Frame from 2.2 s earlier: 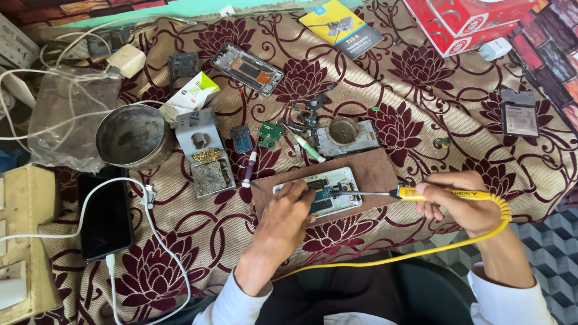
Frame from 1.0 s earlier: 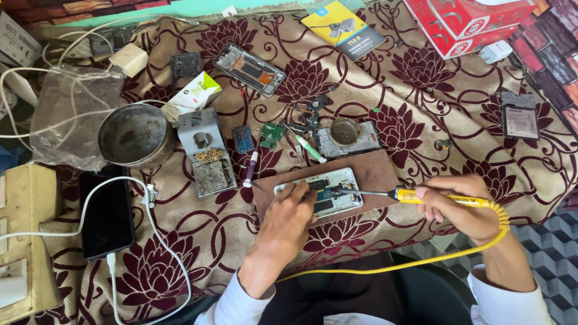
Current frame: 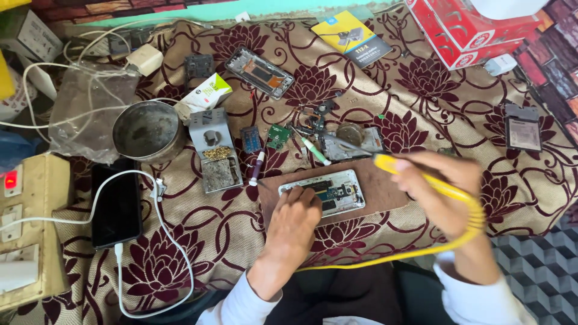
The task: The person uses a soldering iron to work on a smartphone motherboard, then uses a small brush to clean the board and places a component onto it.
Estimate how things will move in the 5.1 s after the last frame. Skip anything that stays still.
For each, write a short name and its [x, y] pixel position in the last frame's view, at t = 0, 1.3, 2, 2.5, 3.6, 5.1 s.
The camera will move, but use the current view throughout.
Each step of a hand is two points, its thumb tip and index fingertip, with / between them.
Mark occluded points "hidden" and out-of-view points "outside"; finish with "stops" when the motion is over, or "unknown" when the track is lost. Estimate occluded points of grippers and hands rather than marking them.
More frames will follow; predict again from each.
yellow soldering iron: [390, 164] [208, 164] [206, 155] [212, 147] stops
green and white screwdriver: [312, 149] [312, 149] [312, 149] [308, 136] [361, 148] [375, 186]
left hand: [306, 222]/[319, 206] [311, 215]/[313, 198] [304, 217]/[310, 200] [310, 225]/[305, 210] [283, 239]/[281, 233] [323, 209]/[313, 183]
right hand: [405, 167]/[396, 160] [220, 155]/[200, 147] [227, 151]/[204, 141] [309, 140]/[312, 136] [366, 158]/[363, 148] [381, 191]/[371, 181]

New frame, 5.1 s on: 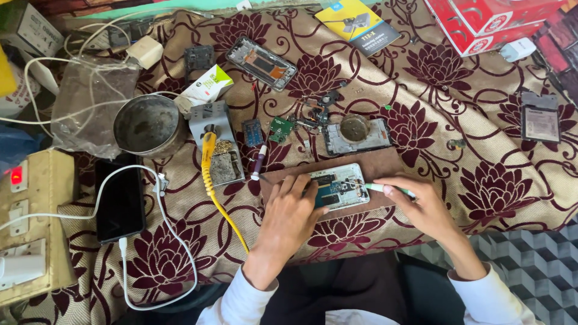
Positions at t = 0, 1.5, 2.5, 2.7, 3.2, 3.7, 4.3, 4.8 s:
green and white screwdriver: [379, 188] [381, 189] [375, 191] [369, 190] [369, 189] [367, 190] [359, 197] [352, 193]
left hand: [322, 212]/[313, 184] [317, 212]/[314, 187] [304, 210]/[313, 195] stops
right hand: [385, 193]/[375, 181] [388, 194]/[380, 181] [384, 196]/[373, 186] [376, 192]/[365, 183] [377, 192]/[369, 184] [376, 194]/[367, 186] [366, 216]/[363, 201] [362, 201]/[353, 191]

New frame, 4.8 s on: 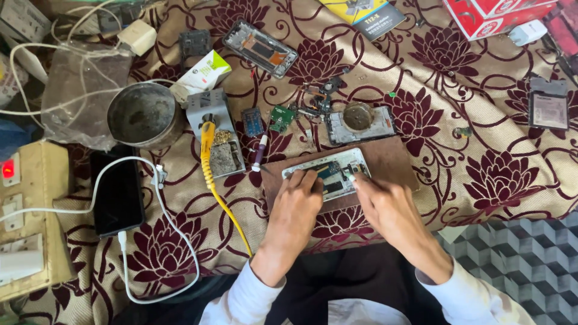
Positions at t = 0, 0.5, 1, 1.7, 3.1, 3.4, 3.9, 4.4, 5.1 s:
green and white screwdriver: [356, 182] [362, 189] [361, 185] [353, 182] [392, 177] [394, 177] [365, 197] stops
blue phone motherboard: [328, 169] [328, 170] [329, 169] [330, 170] [335, 172] [341, 185] [336, 184] stops
left hand: [307, 202]/[315, 183] [308, 202]/[316, 185] [308, 201]/[317, 183] [306, 204]/[316, 185] [306, 199]/[328, 168] [319, 198]/[329, 180] [312, 197]/[319, 184] [306, 196]/[317, 184] [315, 198]/[317, 187]
right hand: [365, 191]/[356, 180] [371, 197]/[364, 186] [367, 197]/[365, 183] [362, 194]/[359, 180] [402, 182]/[399, 173] [402, 180]/[399, 170] [374, 206]/[369, 196] stops

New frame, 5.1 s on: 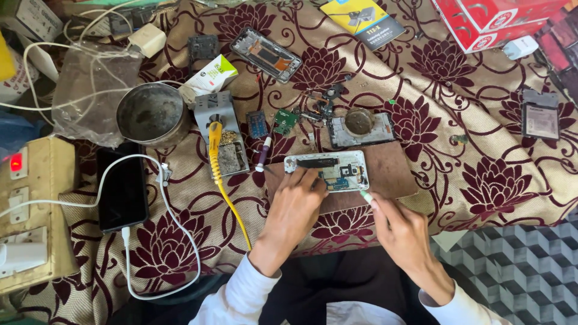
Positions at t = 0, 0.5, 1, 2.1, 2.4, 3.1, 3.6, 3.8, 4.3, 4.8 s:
green and white screwdriver: [368, 197] [361, 202] [370, 200] [365, 192] [364, 190] [364, 194] [369, 187] [360, 193] [385, 181] [392, 184]
blue phone motherboard: [337, 184] [339, 184] [338, 187] [337, 177] [338, 176] [337, 174] [338, 173] [339, 172] [340, 172] [325, 173]
left hand: [316, 197]/[318, 186] [324, 196]/[321, 173] [308, 194]/[326, 172] [322, 204]/[326, 195] [322, 204]/[324, 194] [321, 202]/[323, 193] [321, 202]/[324, 193] [321, 203]/[323, 196] [331, 194]/[325, 173] [344, 168]/[331, 167]
right hand: [376, 208]/[371, 197] [372, 208]/[368, 198] [378, 206]/[375, 195] [373, 204]/[370, 194] [372, 204]/[366, 190] [374, 201]/[370, 187] [378, 196]/[374, 183] [373, 198]/[368, 186] [391, 187]/[388, 175] [400, 187]/[396, 174]

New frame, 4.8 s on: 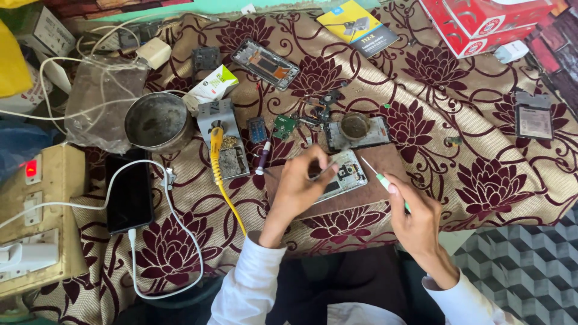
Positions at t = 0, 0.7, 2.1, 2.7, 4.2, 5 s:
green and white screwdriver: [386, 183] [339, 200] [361, 190] [381, 180] [393, 163] [373, 165]
blue phone motherboard: [321, 173] [315, 174] [306, 175] [337, 182] [293, 147] [286, 144]
left hand: [338, 168]/[326, 167] [303, 133]/[304, 134] [288, 134]/[290, 137] [361, 174]/[357, 173] [296, 154]/[296, 143] [310, 161]/[307, 146]
right hand: [393, 186]/[389, 173] [351, 202]/[345, 189] [371, 195]/[368, 182] [390, 187]/[388, 172] [398, 168]/[395, 154] [380, 173]/[374, 157]

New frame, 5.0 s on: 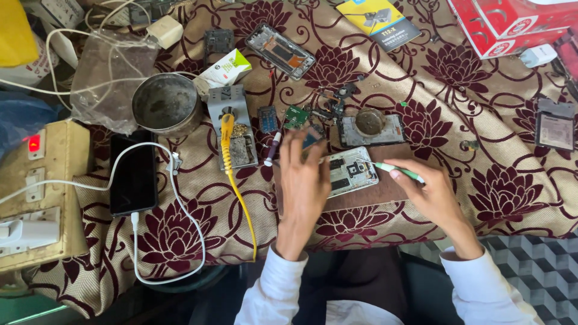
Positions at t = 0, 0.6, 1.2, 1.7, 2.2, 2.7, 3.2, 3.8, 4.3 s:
green and white screwdriver: [390, 168] [390, 153] [390, 138] stops
green circuit board: [296, 116] [296, 116] [296, 116] [296, 116] [290, 123] [294, 119] [292, 102] [293, 102] [326, 84]
left hand: [322, 160]/[321, 144] [347, 193]/[342, 181] [340, 203]/[341, 191] [323, 206]/[335, 184] [327, 206]/[336, 184] stops
right hand: [393, 176]/[387, 159] [355, 132]/[350, 117] [320, 127]/[316, 116] [332, 160]/[332, 158] [288, 136]/[283, 113] [311, 113]/[284, 99] [296, 96]/[288, 92] [300, 92]/[291, 87] [332, 72]/[330, 64]

